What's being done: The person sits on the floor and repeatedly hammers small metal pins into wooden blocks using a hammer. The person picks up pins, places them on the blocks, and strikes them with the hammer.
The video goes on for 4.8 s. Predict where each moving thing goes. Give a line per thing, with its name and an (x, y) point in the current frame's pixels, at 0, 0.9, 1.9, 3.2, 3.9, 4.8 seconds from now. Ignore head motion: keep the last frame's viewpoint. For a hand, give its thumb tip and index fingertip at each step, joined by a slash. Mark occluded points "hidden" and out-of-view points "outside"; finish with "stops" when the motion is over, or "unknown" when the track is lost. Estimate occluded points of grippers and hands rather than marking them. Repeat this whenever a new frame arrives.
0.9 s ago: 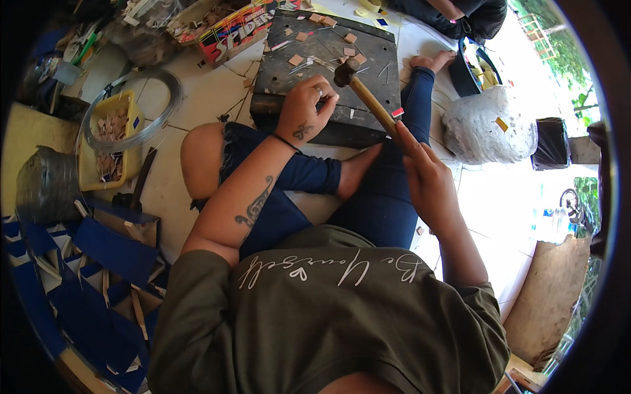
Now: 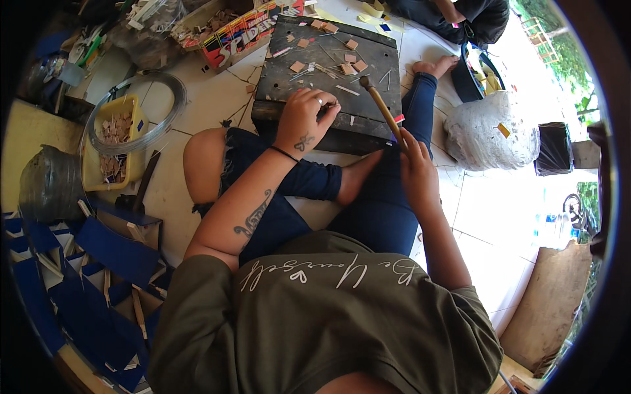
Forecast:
wooden-handled hammer: (385, 112) (383, 108) (388, 110) hidden (406, 133) (406, 133)
left hand: (337, 107)/(335, 106) (340, 106)/(334, 106) (340, 105)/(333, 106) (116, 115)/(111, 120) (302, 24)/(302, 11) (330, 115)/(329, 108)
right hand: (404, 156)/(403, 129) (410, 166)/(408, 135) (412, 173)/(414, 134) (371, 89)/(370, 70) (328, 43)/(328, 41) (347, 103)/(351, 98)

